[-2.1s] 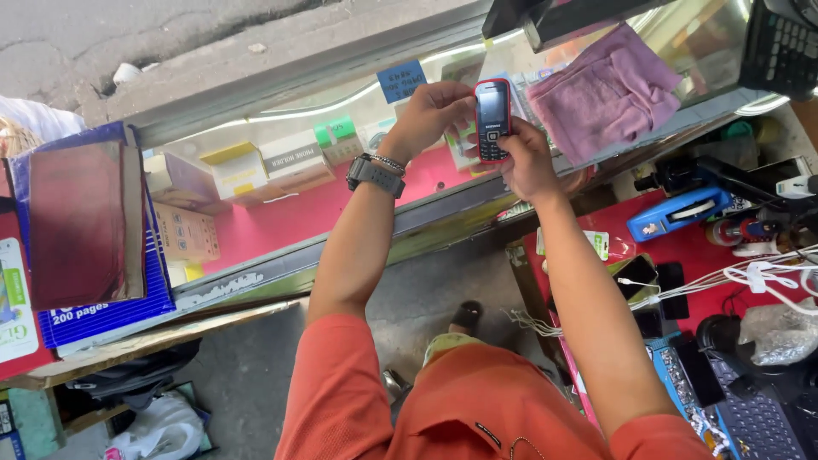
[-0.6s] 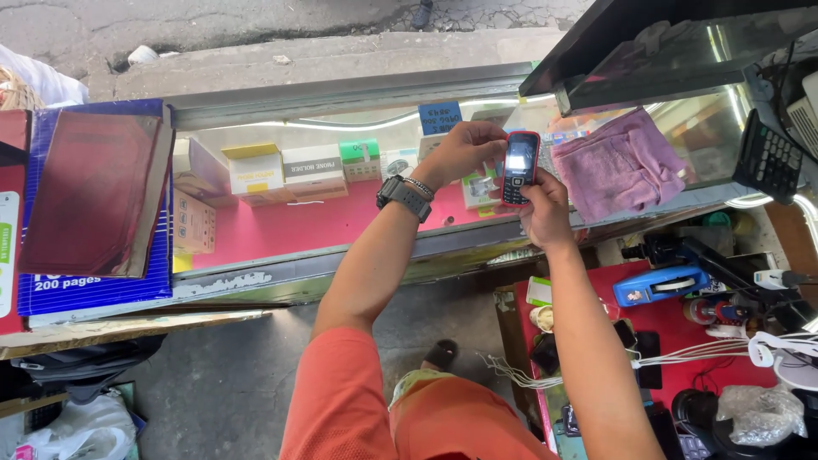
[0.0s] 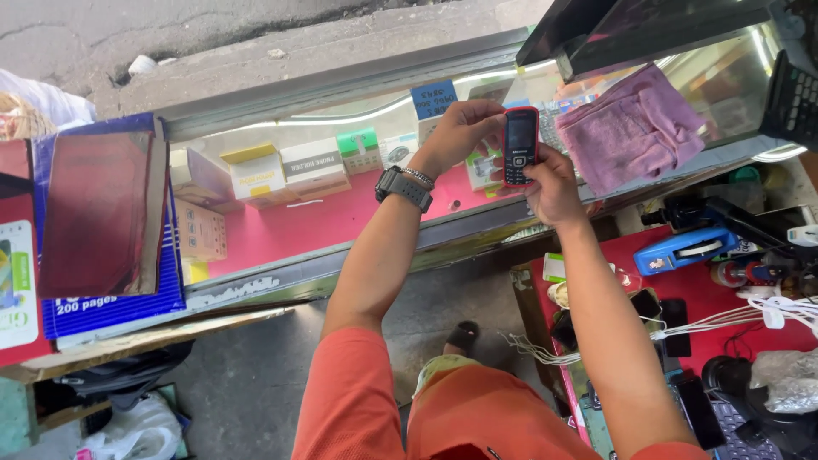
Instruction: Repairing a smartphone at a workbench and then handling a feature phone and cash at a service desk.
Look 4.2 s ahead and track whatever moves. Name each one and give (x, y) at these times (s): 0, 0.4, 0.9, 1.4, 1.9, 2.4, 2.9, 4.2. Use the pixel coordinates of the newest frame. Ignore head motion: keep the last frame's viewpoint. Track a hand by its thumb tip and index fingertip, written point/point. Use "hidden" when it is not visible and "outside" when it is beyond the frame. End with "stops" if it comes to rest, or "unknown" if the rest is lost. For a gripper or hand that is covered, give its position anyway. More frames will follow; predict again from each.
left hand: (503, 120)/(512, 118) (507, 123)/(513, 117) (508, 113)/(505, 141) (514, 114)/(506, 147) (508, 115)/(505, 143) (507, 120)/(514, 132) stops
right hand: (523, 169)/(514, 153) (522, 168)/(511, 155) (514, 172)/(512, 156) (506, 180)/(507, 170) (504, 178)/(506, 154) (511, 182)/(507, 147) (518, 167)/(512, 155) (517, 168)/(512, 158)

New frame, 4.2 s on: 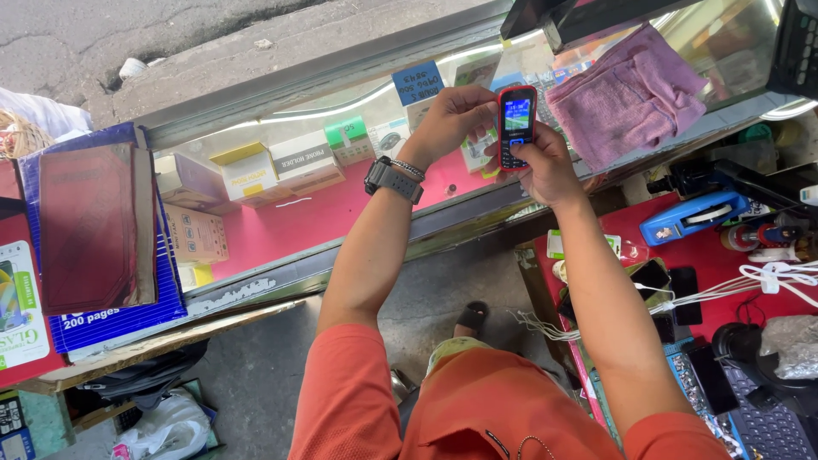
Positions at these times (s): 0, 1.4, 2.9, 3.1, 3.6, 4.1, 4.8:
right hand: (510, 147)/(504, 137) (511, 148)/(499, 133) (502, 160)/(492, 131) (501, 159)/(497, 134) (513, 150)/(493, 128) (515, 144)/(493, 125) (503, 156)/(486, 128)

